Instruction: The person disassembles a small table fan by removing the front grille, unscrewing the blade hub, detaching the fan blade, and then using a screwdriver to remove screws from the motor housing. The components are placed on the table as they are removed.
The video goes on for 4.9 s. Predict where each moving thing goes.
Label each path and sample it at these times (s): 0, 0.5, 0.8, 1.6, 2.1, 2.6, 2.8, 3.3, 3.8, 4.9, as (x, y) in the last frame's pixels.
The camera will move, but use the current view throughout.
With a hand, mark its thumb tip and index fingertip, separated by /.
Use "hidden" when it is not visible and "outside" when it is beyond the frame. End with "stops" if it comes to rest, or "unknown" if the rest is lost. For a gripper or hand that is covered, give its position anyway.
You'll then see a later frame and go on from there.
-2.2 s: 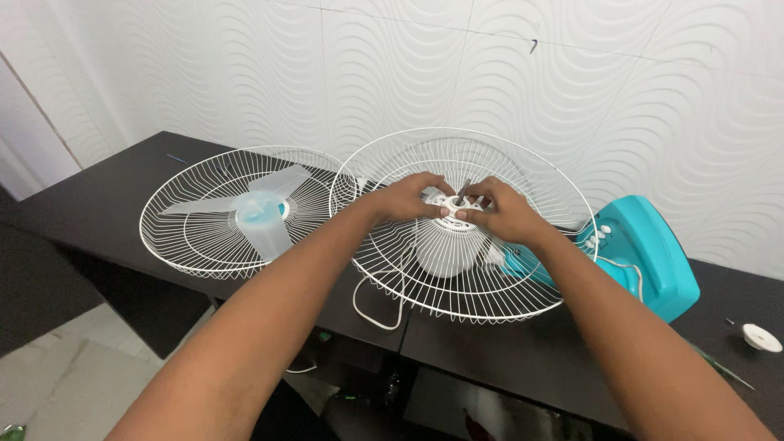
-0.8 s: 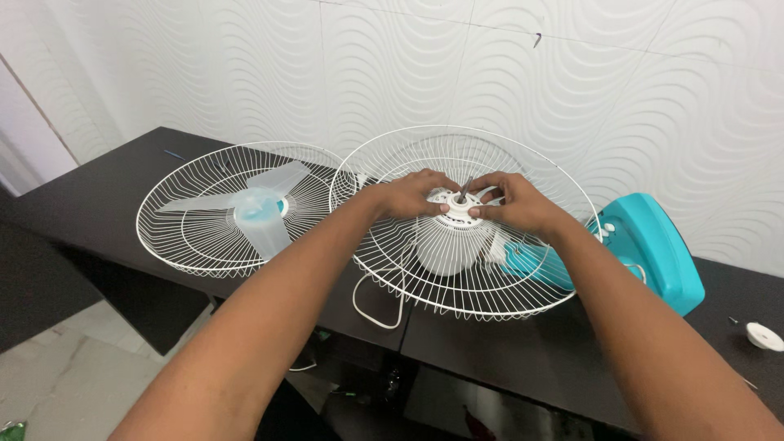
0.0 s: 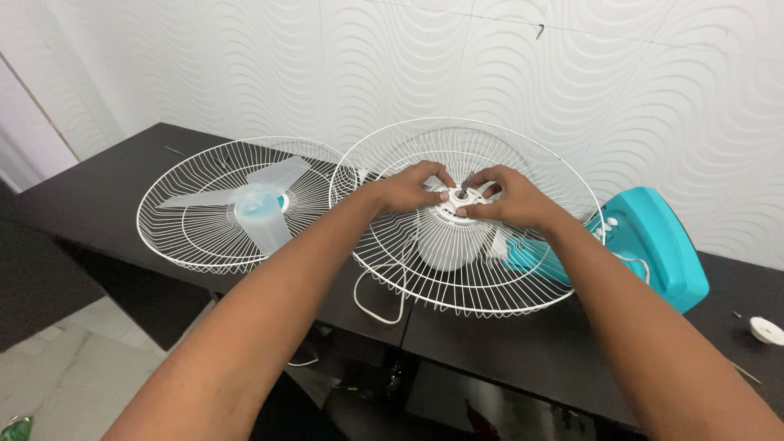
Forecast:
left hand: (449, 202)/(450, 190) (445, 213)/(441, 202) (450, 209)/(446, 186) (451, 203)/(445, 189) (447, 208)/(439, 198) (447, 211)/(446, 187) (450, 211)/(452, 185) (467, 218)/(436, 196) (440, 210)/(439, 197) (455, 222)/(440, 197)
right hand: (461, 216)/(473, 187) (477, 201)/(470, 190) (474, 199)/(471, 190) (466, 214)/(479, 192) (469, 207)/(472, 186) (472, 206)/(470, 193) (473, 204)/(472, 193) (484, 196)/(475, 192) (466, 209)/(465, 189) (472, 199)/(475, 196)

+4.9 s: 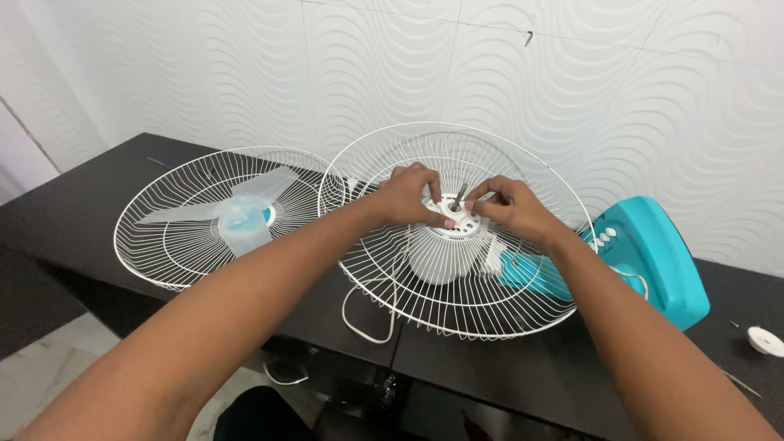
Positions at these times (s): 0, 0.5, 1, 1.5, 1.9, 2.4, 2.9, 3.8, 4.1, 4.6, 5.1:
left hand: (449, 234)/(433, 207) (437, 232)/(449, 195) (441, 226)/(443, 197) (453, 228)/(428, 204) (433, 217)/(429, 205) (436, 223)/(444, 192) (444, 226)/(431, 212) (444, 228)/(437, 200) (442, 232)/(441, 199) (444, 234)/(447, 194) (447, 235)/(444, 192)
right hand: (466, 210)/(470, 206) (458, 222)/(449, 203) (466, 221)/(458, 202) (468, 209)/(464, 200) (451, 225)/(469, 204) (441, 221)/(465, 201) (456, 226)/(464, 204) (463, 222)/(465, 205) (469, 221)/(462, 200) (464, 223)/(462, 202) (463, 224)/(461, 201)

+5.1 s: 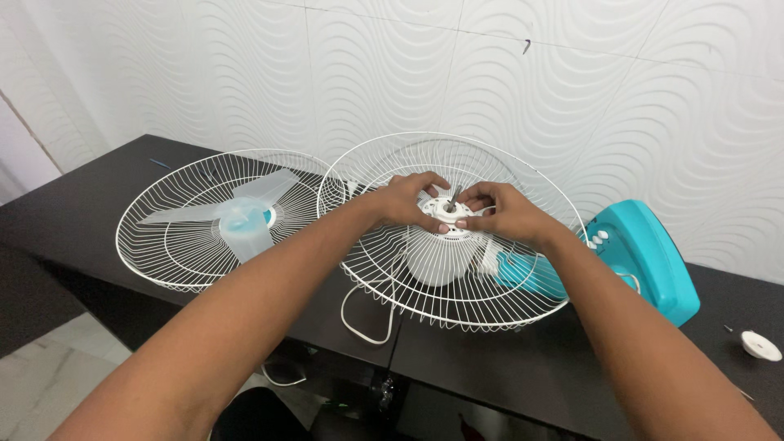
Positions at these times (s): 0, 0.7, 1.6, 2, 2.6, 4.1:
left hand: (445, 239)/(443, 197) (443, 239)/(441, 205) (443, 236)/(437, 203) (442, 234)/(444, 193) (438, 230)/(422, 209) (445, 238)/(423, 211)
right hand: (461, 228)/(459, 206) (471, 212)/(460, 194) (462, 211)/(458, 190) (461, 222)/(466, 203) (478, 223)/(458, 203) (472, 227)/(460, 205)

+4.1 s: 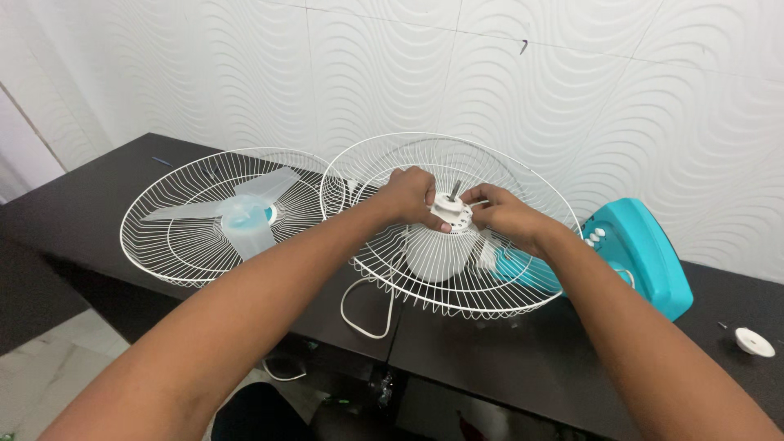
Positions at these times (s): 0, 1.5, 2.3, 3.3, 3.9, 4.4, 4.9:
white plastic lock nut: (450, 203) (455, 190) (424, 174) outside (774, 375) (757, 372) (757, 372)
left hand: (444, 235)/(423, 208) (446, 207)/(440, 183) (424, 197)/(423, 162) (710, 327)/(729, 297) (663, 325)/(687, 300) (574, 283)/(575, 245) (383, 195)/(372, 171)
right hand: (472, 225)/(460, 203) (456, 205)/(460, 183) (429, 177)/(431, 168) outside (779, 380)/outside (780, 316)/outside (574, 219)/(591, 203)

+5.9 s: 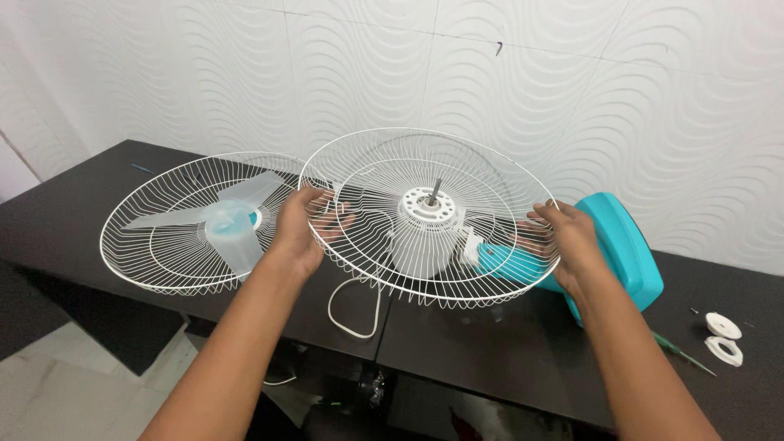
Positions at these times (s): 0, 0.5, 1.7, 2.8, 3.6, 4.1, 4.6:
white wire rear grille with open hub: (428, 212) (426, 194) (156, 140) (144, 159) (221, 162) (250, 209) (252, 210)
translucent three-blade fan propeller: (229, 222) (229, 222) (229, 222) (277, 206) (415, 109) (301, 196) (264, 207)
left hand: (314, 190)/(320, 193) (305, 183)/(304, 173) (34, 244)/(68, 224) (40, 264)/(46, 252) (119, 238)/(105, 221) (163, 231)/(128, 226) (206, 240)/(167, 213)
right hand: (538, 206)/(539, 203) (547, 184)/(539, 183) (270, 259)/(273, 235) (288, 215)/(293, 228) (399, 106)/(402, 119) (319, 208)/(319, 219) (282, 247)/(297, 222)

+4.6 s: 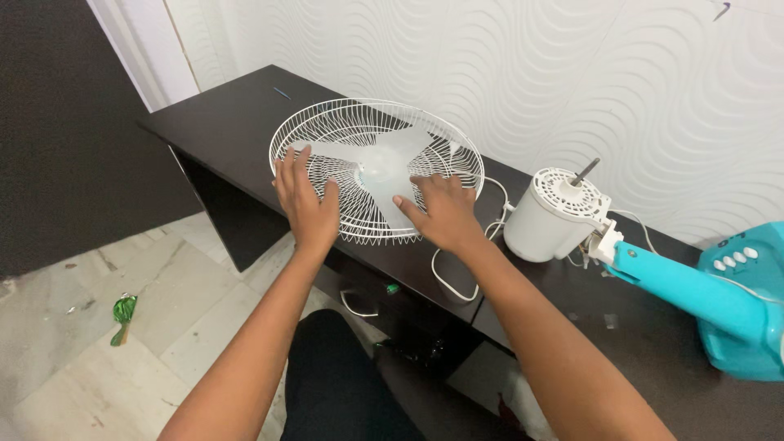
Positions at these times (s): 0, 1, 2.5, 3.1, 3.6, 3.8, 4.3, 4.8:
turquoise fan body with white motor: (664, 279) (647, 276) (638, 250) (656, 266) (649, 269) (648, 270) (638, 266) (638, 263)
green-handled screwdriver: outside outside outside outside outside outside (601, 274) (611, 260)
left hand: (333, 182)/(307, 148) (554, 245)/(521, 160) (540, 248)/(528, 180) (541, 248)/(533, 181) (540, 249)/(533, 180) stops
right hand: (401, 204)/(417, 183) (594, 276)/(636, 234) (575, 274)/(608, 229) outside outside outside (591, 276)/(604, 271) (598, 253)/(600, 247)

